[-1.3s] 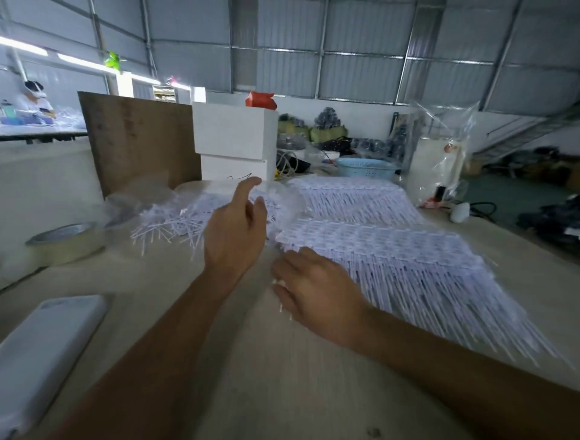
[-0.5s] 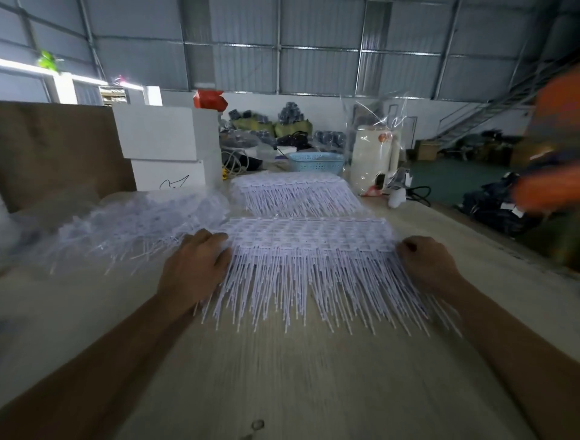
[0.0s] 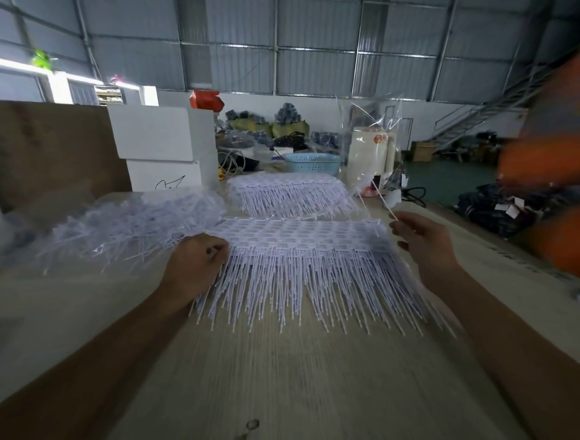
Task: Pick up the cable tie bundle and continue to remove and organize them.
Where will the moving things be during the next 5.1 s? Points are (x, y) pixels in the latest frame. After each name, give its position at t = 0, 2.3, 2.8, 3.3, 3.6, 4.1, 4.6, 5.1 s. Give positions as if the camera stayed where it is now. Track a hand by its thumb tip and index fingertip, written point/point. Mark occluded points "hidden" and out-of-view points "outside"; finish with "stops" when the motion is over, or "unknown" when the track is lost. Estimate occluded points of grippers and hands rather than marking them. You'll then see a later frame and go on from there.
single strip of white cable ties: (313, 245) (161, 321) (145, 340) (227, 203) (264, 218) (270, 235) (253, 250) (244, 281)
right hand: (399, 227)/(393, 217) outside (257, 409)/(254, 411) (296, 292)/(291, 286) (328, 274)/(314, 248) (342, 294)/(323, 275) (392, 215)/(375, 223) (338, 260)/(335, 261)

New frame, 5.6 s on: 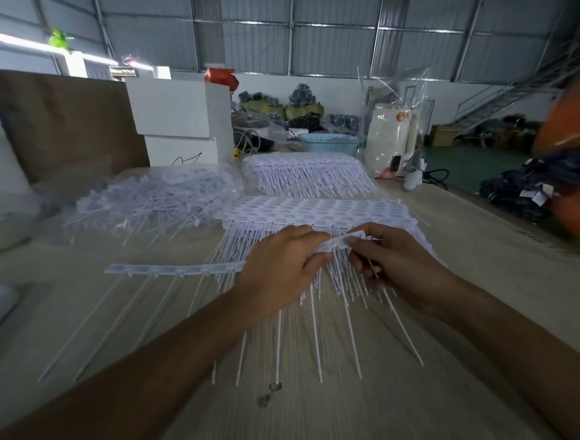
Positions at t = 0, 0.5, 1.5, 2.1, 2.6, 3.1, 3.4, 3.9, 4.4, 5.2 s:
single strip of white cable ties: (240, 270) (250, 263) (240, 267) (244, 265) (245, 262) (243, 264) (242, 264) (243, 266) (242, 276) (246, 256)
bundle of loose white cable ties: hidden hidden hidden (399, 249) (390, 275) (379, 281) (380, 281) (379, 275) (377, 261) (389, 249)
left hand: (330, 251)/(332, 236) (322, 243)/(328, 235) (333, 252)/(335, 239) (342, 258)/(344, 240) (332, 253)/(337, 237) (324, 252)/(327, 239) (324, 253)/(322, 243) (324, 252)/(321, 248) (325, 250)/(324, 264) (329, 264)/(332, 250)
right hand: (346, 239)/(344, 249) (349, 237)/(343, 245) (354, 232)/(351, 235) (374, 226)/(362, 222) (345, 242)/(347, 251) (340, 244)/(337, 253) (338, 244)/(337, 251) (341, 246)/(338, 254) (340, 250)/(339, 257) (375, 225)/(365, 211)

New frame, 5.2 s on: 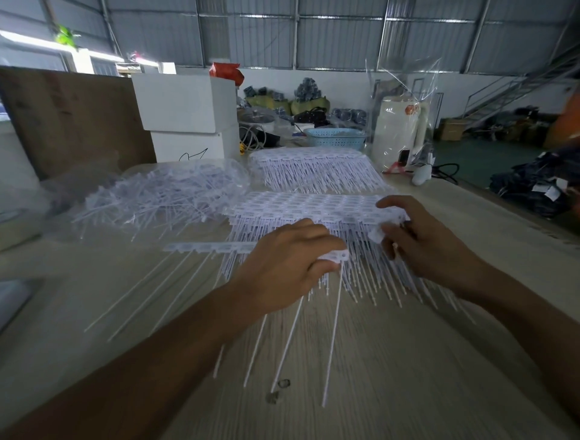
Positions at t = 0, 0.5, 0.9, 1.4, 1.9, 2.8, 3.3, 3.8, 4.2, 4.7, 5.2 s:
single strip of white cable ties: (254, 252) (245, 264) (248, 266) (266, 255) (267, 256) (267, 259) (256, 258) (246, 263) (262, 258) (284, 251) (268, 253)
bundle of loose white cable ties: (399, 245) (382, 266) (381, 273) (386, 273) (387, 271) (387, 265) (376, 261) (372, 247) (382, 241) (383, 245) (379, 238)
left hand: (337, 261)/(340, 246) (340, 251)/(325, 242) (344, 253)/(332, 242) (323, 243)/(329, 242) (329, 238)/(329, 245) (329, 244)/(335, 240) (308, 252)/(330, 255) (323, 252)/(333, 245) (340, 250)/(343, 230) (335, 255)/(340, 226) (314, 235)/(323, 241)
right hand: (385, 221)/(375, 207) (354, 237)/(341, 241) (339, 239)/(338, 253) (347, 236)/(348, 247) (348, 238)/(345, 247) (352, 238)/(349, 245) (343, 265)/(335, 233) (360, 245)/(343, 231) (358, 227)/(355, 260) (351, 233)/(378, 259) (354, 227)/(353, 257)

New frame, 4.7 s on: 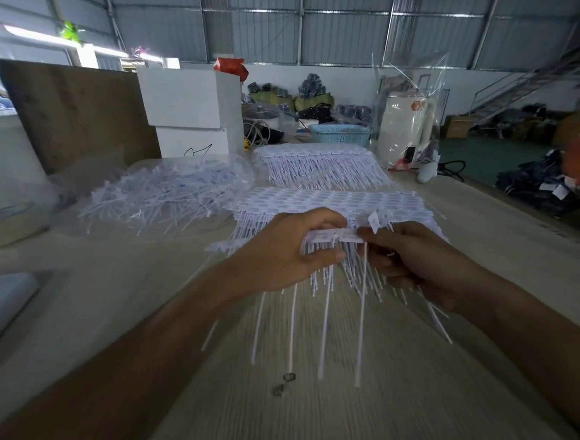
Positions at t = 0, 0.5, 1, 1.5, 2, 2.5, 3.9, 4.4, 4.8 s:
single strip of white cable ties: (290, 245) (274, 248) (272, 245) (281, 251) (299, 248) (288, 240) (301, 245) (314, 238) (309, 241)
bundle of loose white cable ties: (390, 240) (385, 233) (380, 233) (380, 234) (382, 231) (383, 230) (385, 232) (385, 228) (374, 229)
left hand: (341, 249)/(346, 221) (320, 230)/(328, 236) (330, 242)/(337, 237) (349, 251)/(356, 217) (329, 240)/(333, 241) (323, 228)/(326, 216) (353, 247)/(342, 229) (332, 236)/(334, 216) (329, 237)/(328, 235)
right hand: (357, 229)/(385, 254) (360, 222)/(359, 252) (366, 227)/(370, 265) (349, 228)/(368, 262) (357, 231)/(359, 254) (361, 232)/(354, 248) (361, 219)/(364, 248) (365, 211)/(378, 243) (347, 231)/(359, 256)

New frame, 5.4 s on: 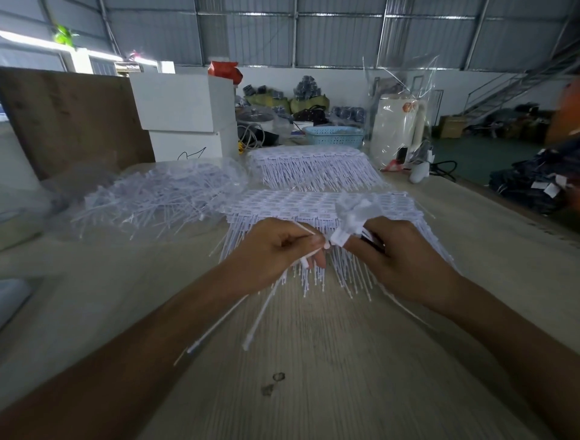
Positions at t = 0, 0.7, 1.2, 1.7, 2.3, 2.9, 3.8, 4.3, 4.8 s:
single strip of white cable ties: (295, 249) (280, 245) (302, 246) (317, 236) (302, 243) (302, 235) (293, 250) (312, 251) (313, 239)
bundle of loose white cable ties: (364, 231) (357, 234) (358, 230) (386, 226) (364, 226) (387, 221) (360, 232) (363, 233) (370, 227)
left hand: (317, 238)/(323, 251) (316, 262)/(320, 251) (332, 251)/(326, 231) (322, 253)/(323, 222) (317, 235)/(320, 245) (308, 221)/(307, 227) (310, 249)/(322, 226) (340, 261)/(328, 236) (314, 235)/(317, 227)
right hand: (343, 233)/(358, 246) (350, 239)/(338, 252) (329, 234)/(348, 255) (351, 222)/(355, 237) (340, 232)/(355, 251) (366, 214)/(352, 227) (338, 239)/(332, 258) (333, 233)/(341, 258) (341, 223)/(353, 254)

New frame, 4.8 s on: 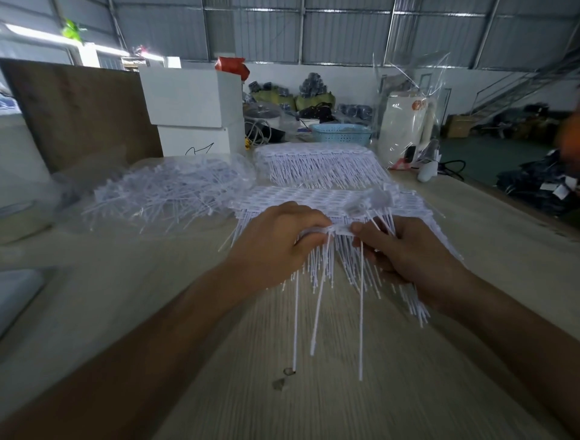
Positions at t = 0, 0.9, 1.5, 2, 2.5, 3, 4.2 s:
single strip of white cable ties: (324, 236) (314, 239) (328, 245) (339, 229) (341, 227) (343, 227) hidden
bundle of loose white cable ties: (382, 224) (377, 223) (368, 224) (386, 221) (388, 221) (390, 219) (374, 238)
left hand: (325, 231)/(328, 223) (327, 236)/(336, 226) (347, 253)/(336, 225) (350, 245)/(347, 214) (325, 225)/(330, 220) (324, 228)/(334, 232) (344, 228)/(347, 186)
right hand: (353, 220)/(364, 252) (350, 230)/(367, 255) (357, 221)/(361, 251) (356, 220)/(362, 238) (358, 219)/(361, 242) (362, 217)/(369, 240) (355, 220)/(344, 236)

